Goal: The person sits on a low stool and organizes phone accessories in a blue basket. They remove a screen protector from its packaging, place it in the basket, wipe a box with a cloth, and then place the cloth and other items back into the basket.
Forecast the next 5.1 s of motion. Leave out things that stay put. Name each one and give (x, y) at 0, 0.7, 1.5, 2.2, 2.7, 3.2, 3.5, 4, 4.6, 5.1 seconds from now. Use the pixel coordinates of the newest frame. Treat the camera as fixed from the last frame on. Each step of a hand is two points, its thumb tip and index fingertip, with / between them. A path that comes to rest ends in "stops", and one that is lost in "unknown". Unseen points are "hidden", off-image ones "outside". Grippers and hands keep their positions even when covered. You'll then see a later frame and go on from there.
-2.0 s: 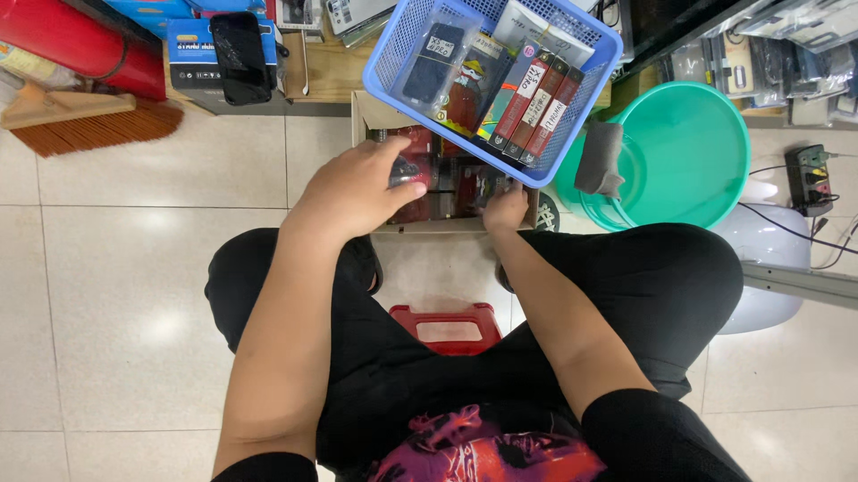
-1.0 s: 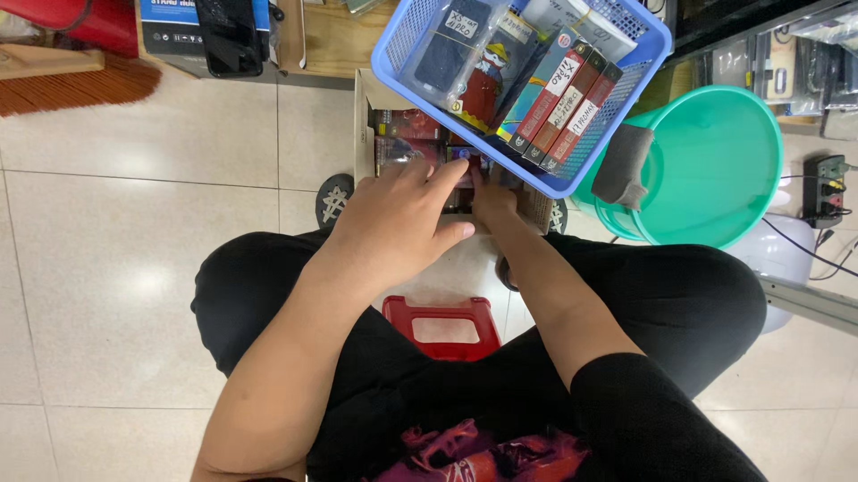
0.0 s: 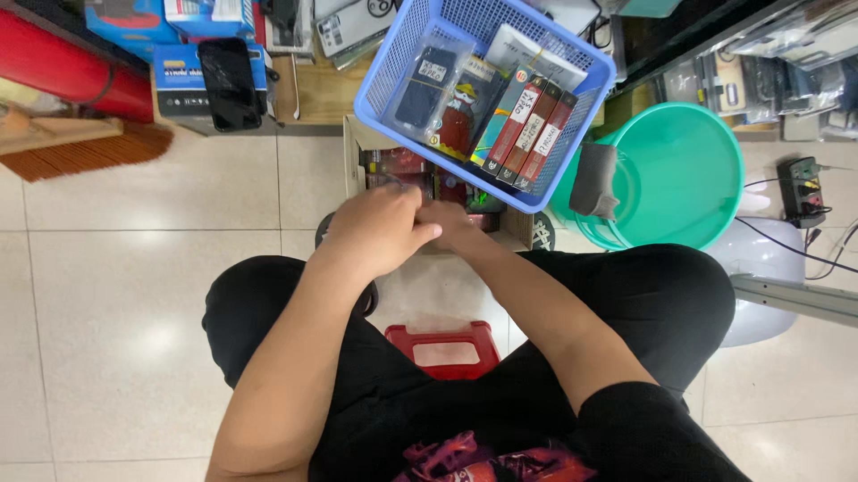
blue plastic basket: (484, 100) (481, 83) (446, 146) (443, 182) (438, 187) (438, 181) stops
cartoon-printed screen protector box: (461, 110) (461, 110) (461, 110) (461, 110) (461, 110) (461, 110) (461, 110) (461, 110) (461, 110) (425, 191)
dark phone accessory in clear plastic bag: (425, 87) (425, 87) (425, 87) (425, 87) (425, 87) (425, 87) (425, 87) (395, 193) (368, 191) (368, 191)
left hand: (432, 229)/(414, 217) (450, 422)/(442, 398) (449, 402)/(450, 393) (455, 398)/(455, 396) (466, 411)/(468, 396) (480, 427)/(469, 419) (496, 418)/(469, 400) (492, 378)/(479, 373) (469, 363)/(475, 351) (461, 354)/(459, 352)
right hand: (421, 230)/(419, 223) (539, 143)/(543, 158) (532, 177)/(533, 184) (517, 200)/(521, 205) (530, 216)/(526, 208) (526, 201)/(529, 198) (528, 203)/(534, 186) (418, 226)/(421, 212) (393, 225)/(386, 196) (405, 220)/(421, 170)

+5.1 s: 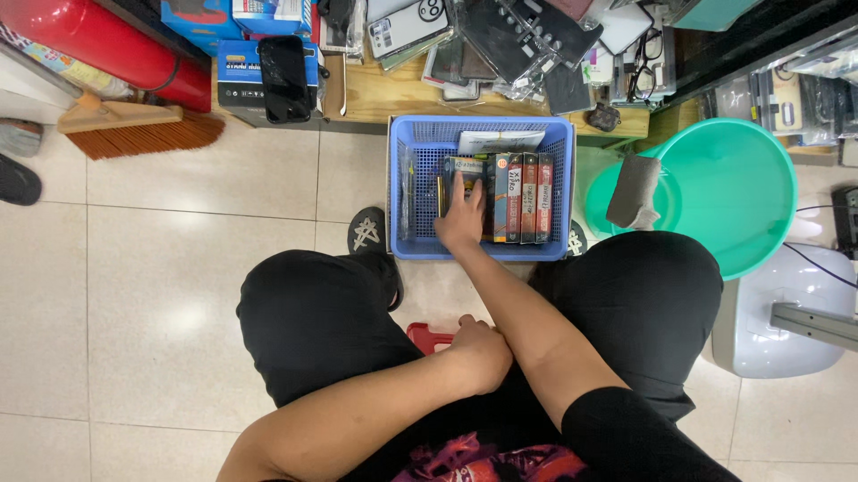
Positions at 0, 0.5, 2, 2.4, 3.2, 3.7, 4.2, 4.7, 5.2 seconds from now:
cartoon-printed screen protector box: (464, 195) (475, 184) (638, 264) (673, 275) (603, 362) (617, 375) (549, 308) (523, 306) (526, 286)
grey cloth: hidden hidden (639, 194) (698, 186) (555, 196) (557, 209) (595, 200) (520, 236) (485, 269)
left hand: (489, 359)/(487, 357) (524, 346)/(508, 336) (455, 181)/(474, 134) (493, 197)/(500, 146) (396, 289)/(424, 169) (386, 293)/(414, 168) (408, 188)/(450, 128) (448, 188)/(480, 175) (419, 167)/(474, 118)
right hand: (441, 222)/(461, 175) (481, 194)/(490, 160) (651, 194)/(649, 198) (704, 178)/(721, 154) (576, 197)/(594, 185) (597, 209)/(618, 198) (620, 155)/(653, 118) (505, 328)/(495, 239) (457, 369)/(443, 270)

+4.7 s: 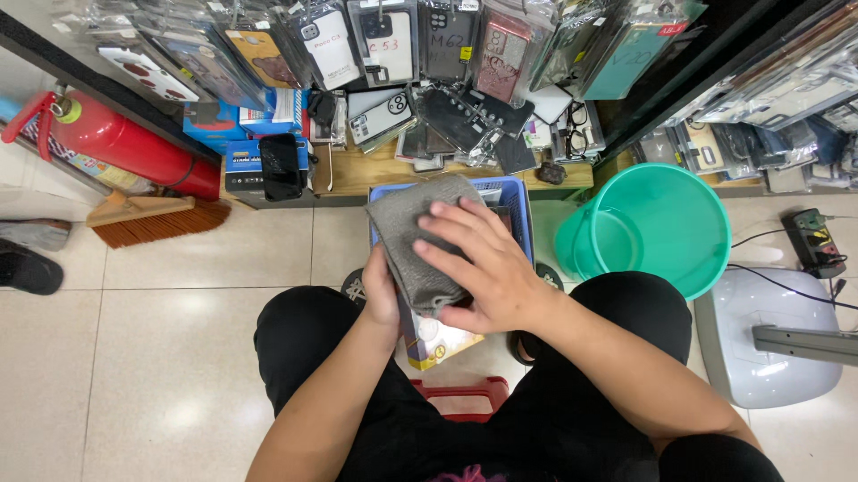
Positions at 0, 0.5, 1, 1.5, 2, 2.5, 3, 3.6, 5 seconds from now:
cartoon-printed screen protector box: (429, 288) (414, 255) (395, 191) (459, 235) (430, 211) (452, 232) (420, 207) (460, 252) (459, 254)
grey cloth: (424, 238) (413, 275) (495, 215) (469, 194) (441, 256) (459, 216) (431, 249) (471, 196) (495, 204)
left hand: (396, 226)/(422, 215) (363, 206)/(407, 170) (349, 131)/(354, 99) (421, 173)/(455, 159) (371, 138)/(418, 121) (410, 169)/(447, 142) (351, 160)/(393, 125) (419, 197)/(450, 173) (467, 300)/(450, 232)
right hand: (428, 315)/(411, 245) (402, 365)/(383, 281) (551, 171)/(502, 166) (431, 270)/(428, 189) (417, 326)/(398, 266) (429, 286)/(413, 217) (413, 321)/(389, 263) (438, 259)/(434, 187) (541, 272)/(473, 213)

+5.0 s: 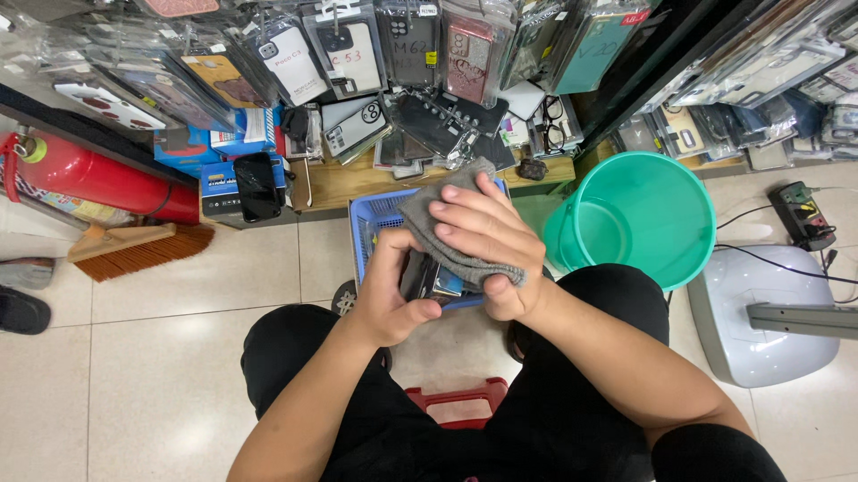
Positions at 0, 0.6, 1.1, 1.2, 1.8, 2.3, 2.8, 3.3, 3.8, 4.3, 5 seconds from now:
cartoon-printed screen protector box: (432, 272) (443, 261) (424, 255) (407, 248) (450, 253) (414, 246) (445, 259) (414, 253) (407, 259) (418, 276) (324, 231)
grey cloth: (456, 224) (477, 223) (446, 221) (439, 244) (485, 218) (443, 239) (464, 210) (438, 237) (476, 249) (421, 240) (437, 251)
left hand: (442, 319)/(423, 249) (451, 319)/(427, 266) (443, 285)/(409, 246) (436, 275)/(405, 237) (472, 317)/(441, 259) (450, 277)/(403, 211) (474, 312)/(423, 207) (452, 284)/(390, 190) (359, 228)/(390, 175) (366, 212)/(413, 196) (231, 198)/(274, 162)
right hand: (506, 290)/(436, 233) (501, 215)/(454, 185) (485, 287)/(429, 216) (478, 324)/(417, 248) (486, 161)/(457, 182) (484, 304)/(426, 238) (511, 231)/(452, 198) (475, 303)/(419, 242) (542, 221)/(468, 205) (382, 322)/(369, 241) (458, 200)/(463, 215)

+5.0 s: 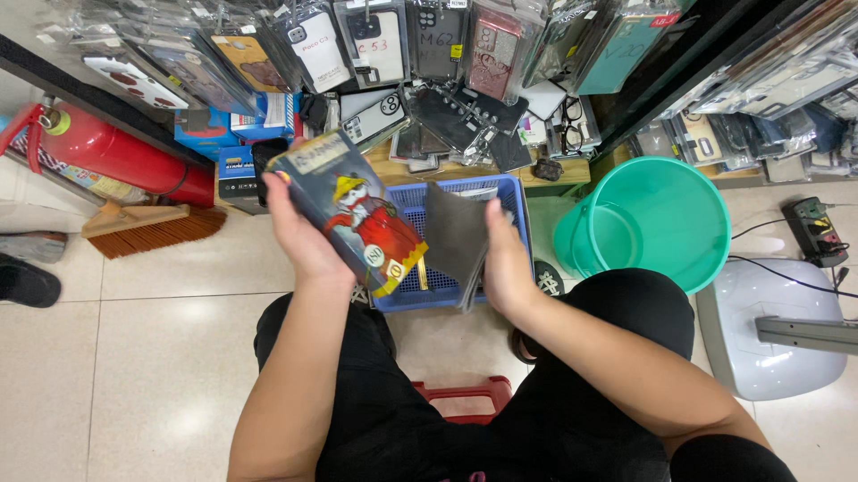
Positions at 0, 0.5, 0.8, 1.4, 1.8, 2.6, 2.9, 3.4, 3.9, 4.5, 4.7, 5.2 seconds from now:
cartoon-printed screen protector box: (349, 214) (437, 267) (388, 226) (340, 204) (443, 271) (405, 253) (444, 272) (353, 219) (345, 207) (324, 191) (401, 226) (406, 223)
grey cloth: (457, 241) (429, 219) (402, 261) (468, 240) (488, 198) (457, 256) (482, 217) (435, 268) (466, 265) (450, 270) (483, 211) (421, 264)
left hand: (261, 174)/(303, 143) (395, 184)/(436, 172) (310, 174)/(371, 148) (278, 160)/(300, 145) (411, 209)/(418, 178) (365, 191)/(363, 176) (419, 205)/(414, 187) (299, 170)/(301, 159) (250, 179)/(279, 155) (249, 179)/(284, 137) (349, 179)/(388, 146) (342, 180)/(376, 143)
right hand: (484, 191)/(483, 208) (402, 298)/(398, 212) (387, 342)/(365, 280) (511, 225)/(489, 222) (524, 240)/(470, 175) (495, 303)/(443, 242) (495, 266)/(477, 194) (452, 303)/(422, 259) (483, 254)/(445, 245) (473, 225)/(463, 236) (524, 244)/(465, 184) (415, 342)/(383, 288)

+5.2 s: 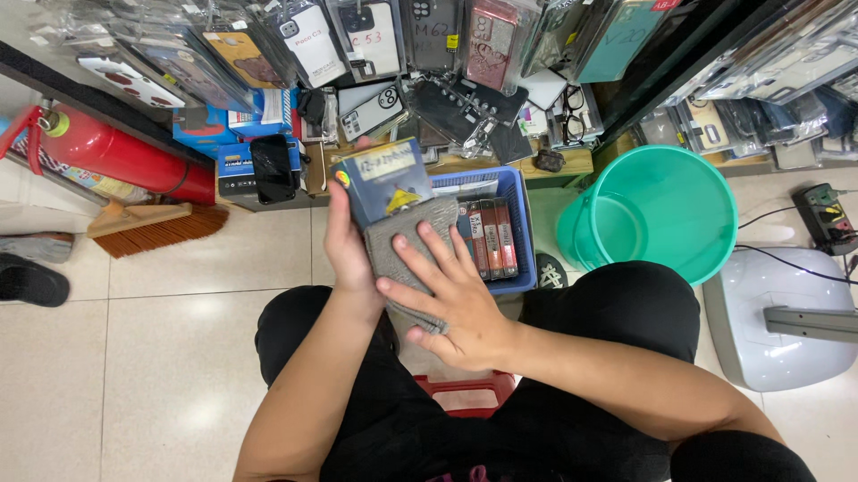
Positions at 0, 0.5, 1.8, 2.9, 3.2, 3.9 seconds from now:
cartoon-printed screen protector box: (399, 218) (355, 228) (431, 275) (365, 207) (365, 189) (420, 255)
grey cloth: (414, 260) (445, 272) (423, 259) (426, 298) (475, 261) (468, 207)
left hand: (332, 176)/(368, 138) (309, 172)/(310, 155) (402, 200)/(410, 198) (311, 167)/(315, 166) (322, 161)/(308, 149) (367, 187)/(412, 153)
right hand: (409, 338)/(377, 285) (433, 259)/(402, 242) (452, 327)/(409, 272) (467, 341)/(415, 295) (504, 237)/(467, 224) (515, 283)/(446, 211)

